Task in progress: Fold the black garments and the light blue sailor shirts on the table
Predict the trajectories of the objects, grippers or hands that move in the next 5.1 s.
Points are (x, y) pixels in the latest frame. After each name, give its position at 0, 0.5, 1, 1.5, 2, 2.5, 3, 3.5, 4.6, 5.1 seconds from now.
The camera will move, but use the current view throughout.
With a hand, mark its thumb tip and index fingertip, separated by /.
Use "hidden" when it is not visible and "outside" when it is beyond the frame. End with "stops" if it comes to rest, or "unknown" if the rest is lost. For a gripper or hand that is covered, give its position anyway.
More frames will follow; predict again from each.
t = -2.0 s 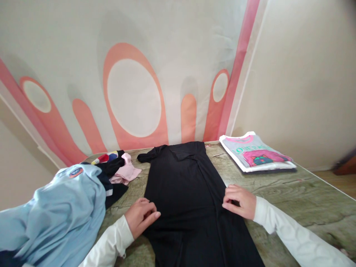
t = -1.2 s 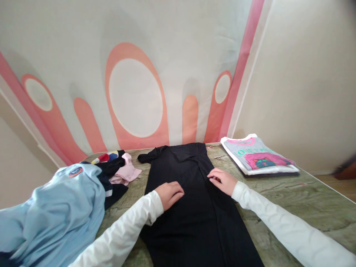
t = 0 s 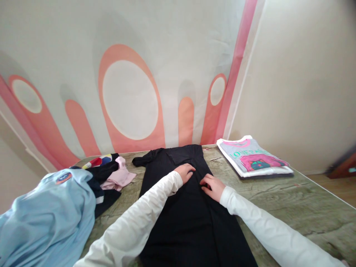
black short-sleeved shirt: (187, 206) (189, 201) (188, 200) (189, 201) (189, 202) (189, 203) (189, 203) (187, 205) (185, 200) (184, 198)
left hand: (192, 174)/(197, 171) (200, 177)/(197, 176) (201, 181)/(202, 178) (201, 179)/(199, 179) (200, 179)/(199, 179) (198, 177)/(199, 176) (198, 178)/(199, 175) (198, 177)/(200, 172) (177, 159)/(180, 159) (173, 153)/(168, 150)
right hand: (204, 187)/(201, 185) (208, 158)/(204, 158) (207, 157)/(203, 157) (207, 161)/(203, 160) (206, 165)/(206, 166) (212, 177)/(211, 176) (214, 191)/(212, 189) (206, 218)/(210, 219) (206, 195)/(200, 184) (207, 195)/(200, 185)

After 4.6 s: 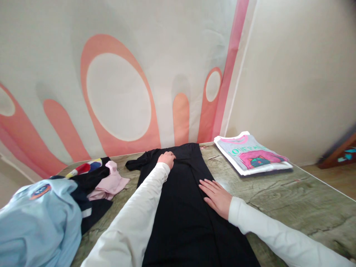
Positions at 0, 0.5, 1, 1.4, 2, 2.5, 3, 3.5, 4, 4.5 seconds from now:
black short-sleeved shirt: (184, 205) (183, 203) (182, 202) (185, 209) (185, 195) (185, 197) (184, 195) (184, 195) (181, 196) (181, 189)
left hand: (173, 160)/(177, 160) (169, 154)/(164, 151) (177, 160)/(175, 152) (181, 194)/(177, 178) (180, 178)/(178, 166) (157, 240)/(160, 232) (211, 258)/(207, 235) (202, 259)/(206, 236) (160, 241)/(165, 211) (150, 229)/(157, 209)
right hand: (206, 199)/(199, 187) (207, 199)/(199, 187) (206, 198)/(200, 187) (205, 199)/(202, 181) (199, 182)/(197, 169) (232, 226)/(224, 212) (227, 220)/(224, 219) (243, 243)/(230, 224) (200, 189)/(200, 173) (202, 185)/(202, 169)

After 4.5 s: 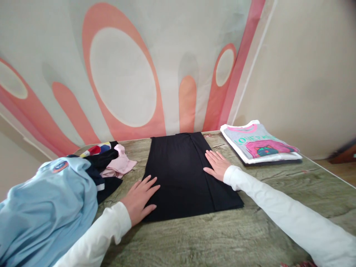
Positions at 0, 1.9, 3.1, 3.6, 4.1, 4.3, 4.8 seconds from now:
black short-sleeved shirt: (184, 172) (185, 187) (187, 176) (192, 168) stops
left hand: (154, 203)/(161, 187) (165, 255)/(173, 238) (178, 170)/(180, 162) (188, 143)/(186, 144) (183, 146)/(182, 147) (183, 146)/(184, 143) (183, 144)/(182, 144)
right hand: (204, 169)/(205, 155) (227, 216)/(219, 195) (212, 149)/(208, 146) (206, 132)/(202, 133) (208, 131)/(205, 131) (208, 132)/(205, 132) (206, 134)/(205, 134)

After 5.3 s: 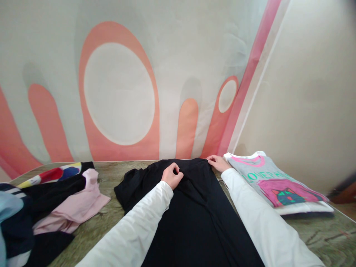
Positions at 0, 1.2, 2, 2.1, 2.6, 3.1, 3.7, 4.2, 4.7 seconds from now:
black short-sleeved shirt: (191, 217) (190, 218) (188, 222) (188, 223) (185, 224) (185, 222) (181, 219) (180, 224) (188, 225)
left hand: (179, 174)/(178, 174) (175, 172)/(178, 165) (180, 175)/(175, 166) (180, 178)/(174, 166) (179, 178)/(176, 176) (168, 171)/(162, 166) (149, 153)/(148, 151) (173, 167)/(173, 160) (204, 188)/(202, 175)
right hand: (209, 162)/(208, 161) (208, 161)/(208, 157) (203, 164)/(199, 161) (203, 163)/(200, 162) (199, 158)/(195, 155) (202, 159)/(204, 161) (202, 150)/(202, 150) (197, 153)/(199, 151) (199, 157)/(199, 152)

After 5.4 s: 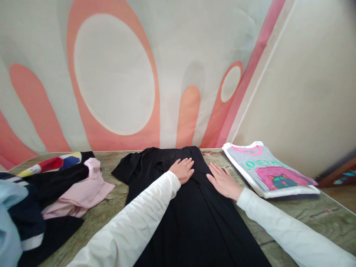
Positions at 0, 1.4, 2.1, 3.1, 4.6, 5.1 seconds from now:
right hand: (208, 178)/(207, 167) (205, 165)/(207, 170) (205, 164)/(206, 168) (207, 164)/(207, 167) (207, 177)/(204, 166) (215, 193)/(210, 178)

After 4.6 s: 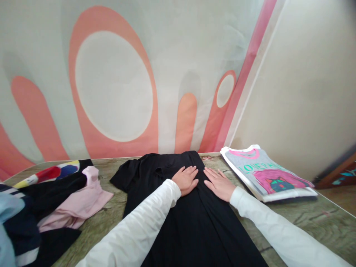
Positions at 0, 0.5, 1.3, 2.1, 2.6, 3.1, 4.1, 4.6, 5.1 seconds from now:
black short-sleeved shirt: (190, 214) (187, 222) outside (193, 266) (194, 259) (197, 264) (191, 247) (192, 249) (193, 260)
left hand: (198, 181)/(199, 171) (199, 179)/(201, 170) (213, 229)/(218, 217) (193, 190)/(195, 187) (187, 176)/(187, 178) (215, 211)/(213, 196) (212, 215)/(212, 202) (210, 211)/(207, 193) (202, 256)/(203, 221)
right hand: (205, 181)/(203, 170) (213, 198)/(208, 182) (235, 247)/(222, 218) (243, 265)/(232, 250) (234, 257)/(228, 244) outside/(231, 257) (207, 175)/(202, 169) (209, 186)/(205, 176) (229, 218)/(222, 200)

